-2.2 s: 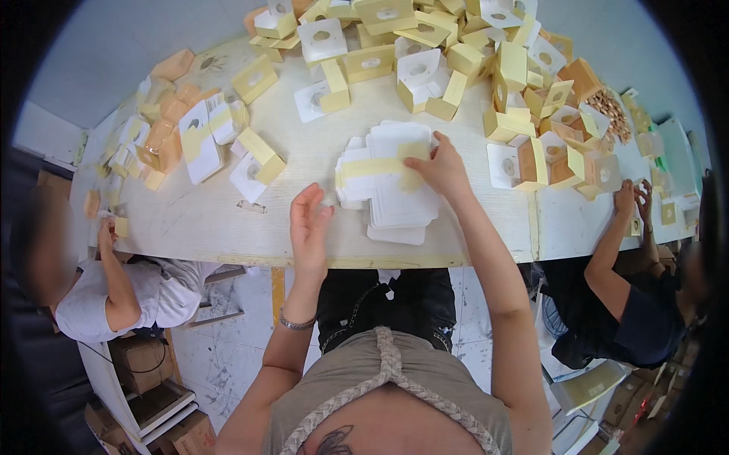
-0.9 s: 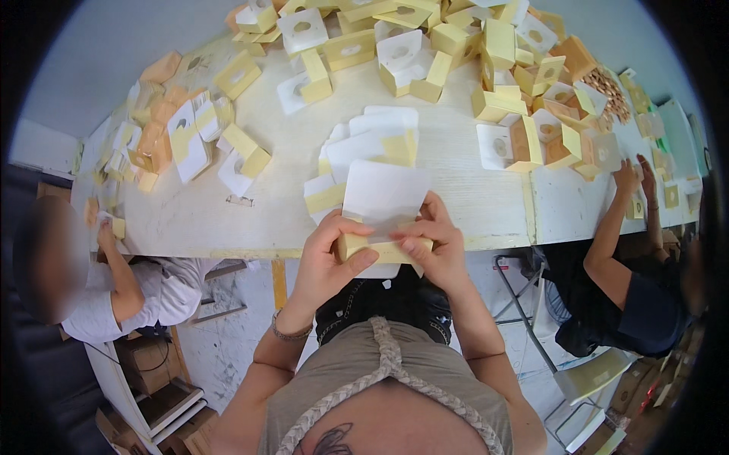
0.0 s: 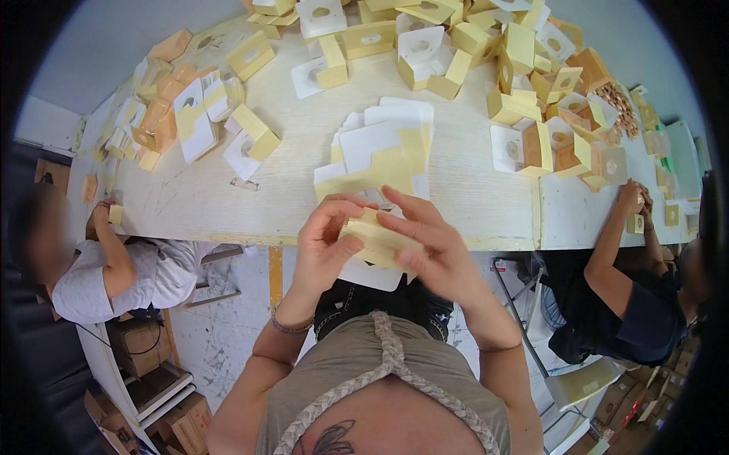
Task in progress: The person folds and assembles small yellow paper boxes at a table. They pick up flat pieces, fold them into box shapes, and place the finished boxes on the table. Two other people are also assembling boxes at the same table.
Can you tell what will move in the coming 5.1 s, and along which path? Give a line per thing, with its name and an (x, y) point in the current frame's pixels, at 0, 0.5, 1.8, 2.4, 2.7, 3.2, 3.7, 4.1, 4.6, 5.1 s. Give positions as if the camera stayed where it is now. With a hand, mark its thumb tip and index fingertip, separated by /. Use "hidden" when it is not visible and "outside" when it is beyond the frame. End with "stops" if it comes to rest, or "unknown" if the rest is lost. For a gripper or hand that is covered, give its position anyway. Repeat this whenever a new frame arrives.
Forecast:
yellow paper box: (378, 240) (365, 228) (370, 227) hidden hidden hidden hidden hidden hidden hidden
yellow paper box: (374, 162) (374, 162) (374, 162) (417, 178) (430, 196) (401, 213) (392, 232) (383, 238) (369, 233) hidden
left hand: (364, 244)/(358, 210) (338, 224)/(341, 209) (311, 214)/(319, 201) (369, 211)/(354, 174) (397, 223)/(400, 185) (390, 236)/(365, 192) (391, 244)/(366, 214) (392, 255)/(364, 207) (351, 224)/(351, 210) (316, 186)/(308, 164)
right hand: (389, 255)/(387, 221) (377, 255)/(380, 211) (393, 219)/(390, 176) (434, 180)/(443, 163) (429, 185)/(442, 162) (439, 230)/(424, 193) (399, 228)/(394, 207) (390, 237)/(384, 222) (382, 262)/(390, 229) (422, 151)/(437, 138)

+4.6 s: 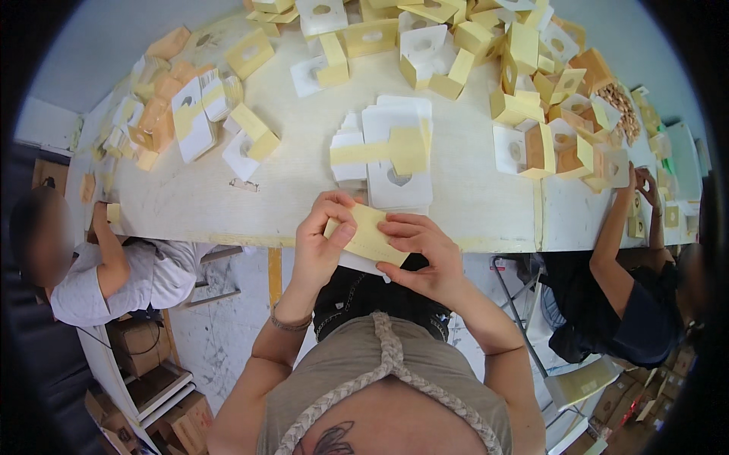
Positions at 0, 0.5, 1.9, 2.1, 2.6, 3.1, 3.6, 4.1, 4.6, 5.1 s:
yellow paper box: (391, 151) (403, 156) (389, 234) (389, 239) (382, 244) (376, 237) (365, 110) (356, 16) stops
yellow paper box: hidden hidden (395, 152) (395, 152) (395, 152) (395, 152) (413, 149) (427, 200) (394, 205) (394, 231)
left hand: (352, 226)/(352, 211) (317, 187)/(308, 164) (395, 251)/(365, 208) (393, 257)/(361, 202) (362, 222)/(367, 214) (339, 208)/(347, 192) (330, 186)/(320, 161) (414, 262)/(401, 183) (378, 217)/(373, 183) (389, 239)/(376, 209)
right hand: (383, 264)/(392, 231) (424, 150)/(438, 137) (400, 223)/(394, 211) (399, 229)/(394, 213) (381, 273)/(391, 231) (390, 243)/(389, 204) (437, 148)/(449, 141) (433, 185)/(447, 151) (405, 229)/(410, 200) (410, 229)/(408, 211)

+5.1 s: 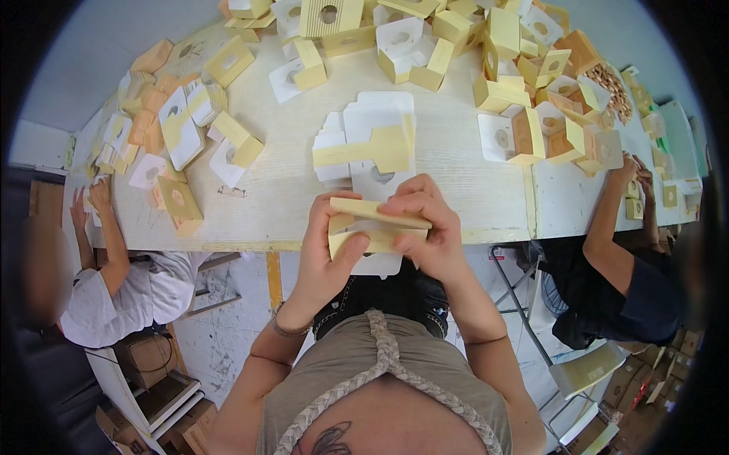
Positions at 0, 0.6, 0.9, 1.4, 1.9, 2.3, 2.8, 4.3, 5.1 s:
yellow paper box: (376, 229) (382, 234) (369, 235) (357, 229) (366, 244) (406, 25) hidden (479, 56) (479, 56)
yellow paper box: (374, 149) (374, 149) (374, 149) (374, 149) (374, 149) (374, 149) (391, 173) (372, 227) (347, 241)
left hand: (372, 237)/(358, 208) (373, 264)/(360, 202) (356, 237)/(350, 197) (331, 237)/(349, 206) (340, 228)/(354, 223) (261, 196)/(271, 172) (342, 188)/(335, 155) (358, 260)/(327, 196) (326, 228)/(337, 205)
right hand: (392, 226)/(389, 207) (400, 226)/(386, 212) (383, 239)/(371, 209) (374, 250)/(367, 218) (380, 265)/(365, 223) (402, 74)/(414, 62) (425, 157)/(420, 141) (389, 216)/(369, 193) (372, 253)/(351, 213)

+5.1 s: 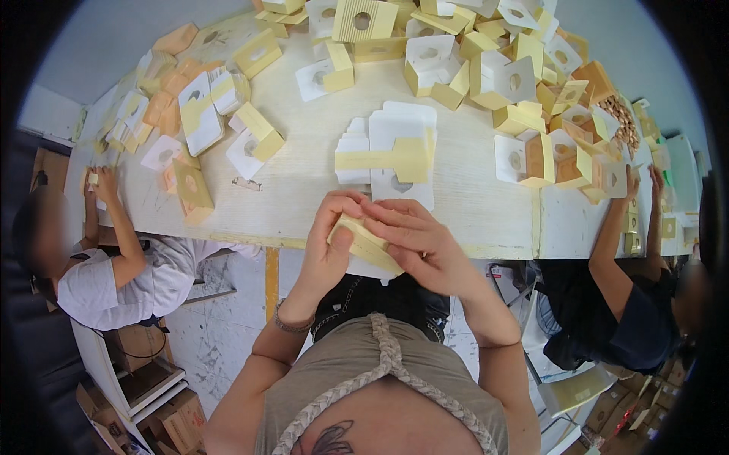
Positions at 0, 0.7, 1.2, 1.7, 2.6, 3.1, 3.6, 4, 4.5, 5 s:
yellow paper box: (395, 158) (395, 158) (403, 164) (409, 196) (388, 248) (384, 248) (374, 238) (404, 55) (492, 28) (492, 28)
yellow paper box: hidden hidden hidden (395, 157) (395, 157) (395, 157) (395, 157) (395, 157) (399, 160) (406, 192)
left hand: (348, 229)/(357, 209) (327, 217)/(338, 209) (323, 196)/(321, 178) (402, 250)/(388, 175) (375, 247)/(368, 216) (374, 267)/(362, 205) (343, 214)/(354, 212) (286, 186)/(288, 159) (343, 190)/(335, 164) (386, 226)/(382, 175)
right hand: (387, 258)/(372, 217) (384, 249)/(380, 215) (428, 162)/(439, 150) (414, 188)/(425, 157) (400, 232)/(396, 197) (392, 236)/(384, 216) (376, 258)/(385, 222) (425, 108)/(426, 86) (429, 164)/(443, 151) (412, 184)/(426, 156)

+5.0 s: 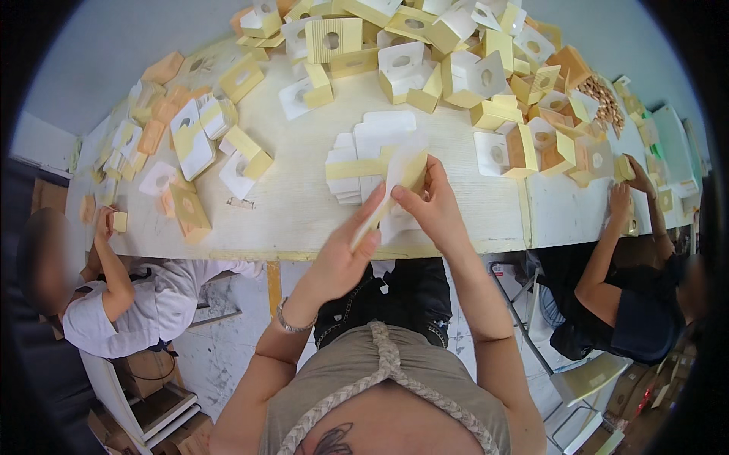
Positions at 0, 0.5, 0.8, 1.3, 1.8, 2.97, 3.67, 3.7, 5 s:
yellow paper box: (391, 196) (379, 223) (371, 214) (376, 229) (371, 246) (367, 234) hidden hidden hidden
yellow paper box: (367, 164) (367, 164) (367, 164) (367, 164) (367, 164) (367, 164) (397, 184) (402, 183) (371, 232)
left hand: (372, 229)/(365, 182) (378, 303)/(372, 213) (349, 242)/(330, 194) (363, 247)/(365, 218) (355, 243)/(348, 219) (310, 221)/(321, 198) (352, 204)/(348, 170) (361, 213)/(358, 174) (376, 245)/(355, 213)
right hand: (395, 188)/(408, 160) (394, 207)/(382, 192) (391, 243)/(401, 191) (390, 235)/(392, 200) (382, 225)/(363, 208) (388, 224)/(385, 185) (417, 181)/(417, 161) (415, 177)/(421, 153) (377, 233)/(372, 207)

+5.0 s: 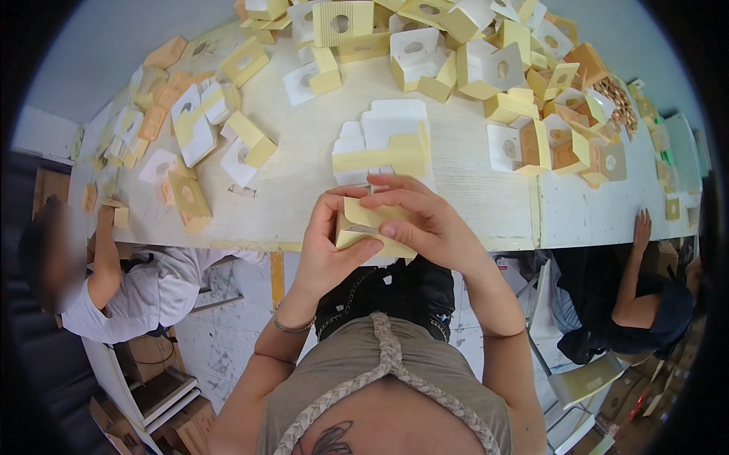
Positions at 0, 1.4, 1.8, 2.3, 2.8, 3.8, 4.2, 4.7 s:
yellow paper box: (376, 229) (372, 243) (370, 230) (367, 239) (369, 246) hidden hidden hidden
yellow paper box: (390, 154) (390, 154) (390, 154) (390, 154) (390, 154) (381, 189) (371, 203) (376, 215)
left hand: (381, 241)/(360, 207) (386, 250)/(379, 224) (345, 214)/(351, 214) (343, 214)/(354, 219) (305, 209)/(322, 210) (362, 239)/(337, 172) (356, 226)/(344, 205) (366, 232)/(356, 204)
right hand: (382, 229)/(378, 201) (383, 239)/(375, 220) (379, 258)/(389, 216) (391, 241)/(377, 222) (390, 231)/(389, 190) (392, 182)/(398, 149) (378, 234)/(375, 205) (387, 217)/(406, 179)

